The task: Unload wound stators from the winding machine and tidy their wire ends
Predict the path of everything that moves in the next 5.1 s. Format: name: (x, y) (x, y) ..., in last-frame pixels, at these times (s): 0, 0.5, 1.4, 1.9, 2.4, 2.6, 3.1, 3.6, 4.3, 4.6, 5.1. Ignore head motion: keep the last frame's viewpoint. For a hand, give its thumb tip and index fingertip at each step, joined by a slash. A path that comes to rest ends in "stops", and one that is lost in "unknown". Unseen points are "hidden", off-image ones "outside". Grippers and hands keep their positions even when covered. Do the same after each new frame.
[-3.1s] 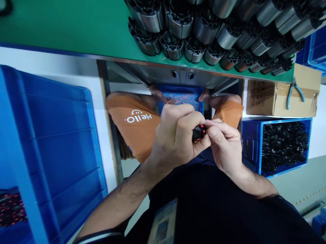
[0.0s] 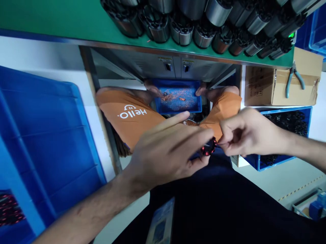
stator with red windings: (208, 146) (211, 142) outside stops
stator with red windings: hidden hidden hidden hidden (194, 108) (201, 106) (204, 115) (207, 129) (201, 128) (198, 132) (187, 128)
left hand: (205, 149)/(213, 139) (200, 150)/(217, 153) unknown
right hand: (216, 152)/(227, 151) (217, 153)/(223, 152) (212, 157)/(206, 152) (200, 154)/(193, 147) (199, 116)/(196, 81) (207, 111)/(204, 84) (207, 121)/(204, 96) (213, 134)/(204, 109) (206, 136)/(199, 101) (203, 139)/(196, 104) (224, 104)/(222, 110)

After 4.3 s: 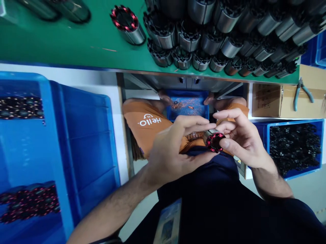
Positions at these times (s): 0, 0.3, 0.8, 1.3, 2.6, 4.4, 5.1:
stator with red windings: (214, 140) (212, 143) (202, 140) (201, 132) (201, 144) (210, 147) (211, 152)
left hand: (218, 157)/(213, 123) (219, 153)/(217, 122) (212, 141)/(208, 129) (214, 133)/(206, 122) (212, 142)/(212, 141) unknown
right hand: (218, 147)/(213, 116) (216, 150)/(210, 119) (235, 121)/(233, 125) (216, 137)/(218, 136) (214, 149)/(213, 145) (233, 144)/(228, 150) (229, 158)/(230, 158)

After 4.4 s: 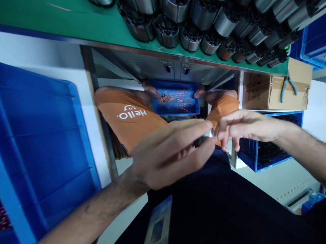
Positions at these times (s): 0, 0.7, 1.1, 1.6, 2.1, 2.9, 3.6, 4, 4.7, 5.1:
stator with red windings: (205, 137) (205, 142) (200, 138) (150, 105) outside outside stops
stator with copper windings: hidden hidden hidden outside outside (145, 59) (220, 109) (226, 106) (215, 124) (218, 127)
right hand: (229, 133)/(223, 139) (225, 147)/(225, 148) (230, 143)/(245, 139) (235, 134)/(230, 125) (214, 142)/(209, 140) (222, 126)/(212, 111) (237, 99)/(204, 91) (241, 103)/(218, 89) (220, 136)/(215, 99) (223, 135)/(217, 96)

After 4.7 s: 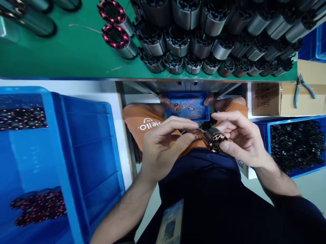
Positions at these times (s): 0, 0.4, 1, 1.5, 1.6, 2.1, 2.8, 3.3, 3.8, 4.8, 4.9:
stator with copper windings: (215, 139) (218, 142) (205, 146) (195, 143) (196, 142) (196, 142) (199, 143) (202, 144) (208, 148) (206, 150) (205, 148)
left hand: (196, 134)/(197, 132) (197, 132)/(195, 135) (210, 151)/(207, 124) (208, 142)/(200, 131) (207, 141)/(201, 131) (216, 143)/(203, 137) (211, 142)/(208, 135) (208, 150)/(209, 136) (206, 156)/(215, 159) (210, 155)/(214, 142) (210, 154)/(213, 142)
right hand: (219, 152)/(213, 117) (222, 151)/(215, 115) (209, 152)/(207, 137) (208, 157)/(211, 141) (208, 151)/(210, 144) (210, 140)/(208, 127) (210, 148)/(208, 142) (211, 146)/(213, 144) (219, 154)/(216, 157) unknown

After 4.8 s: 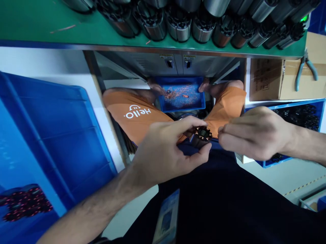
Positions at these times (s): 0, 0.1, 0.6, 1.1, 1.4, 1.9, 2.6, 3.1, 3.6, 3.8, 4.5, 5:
stator with copper windings: (201, 136) (200, 134) (203, 136) (202, 133) (102, 98) outside outside stops
stator with copper windings: outside outside outside outside outside outside outside (193, 118) (202, 120) (222, 103) (221, 115) (218, 113)
left hand: (205, 142)/(210, 128) (205, 141)/(208, 127) (207, 142)/(213, 128) (206, 142)/(212, 141) (126, 110)/(115, 105) outside unknown

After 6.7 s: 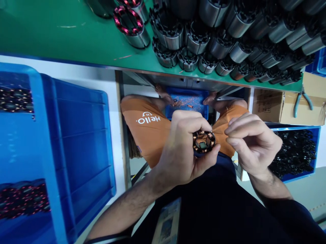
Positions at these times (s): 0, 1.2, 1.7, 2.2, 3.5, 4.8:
stator with copper windings: (203, 140) (210, 148) (217, 148) (214, 154) (216, 152) (56, 9)
left hand: (218, 143)/(214, 131) (214, 150)/(210, 135) (218, 157)/(226, 153) unknown
right hand: (226, 143)/(228, 136) (219, 147)/(221, 149) (235, 155)/(227, 152) (225, 169)/(236, 165) (232, 158)/(244, 161) (121, 153)/(88, 139)

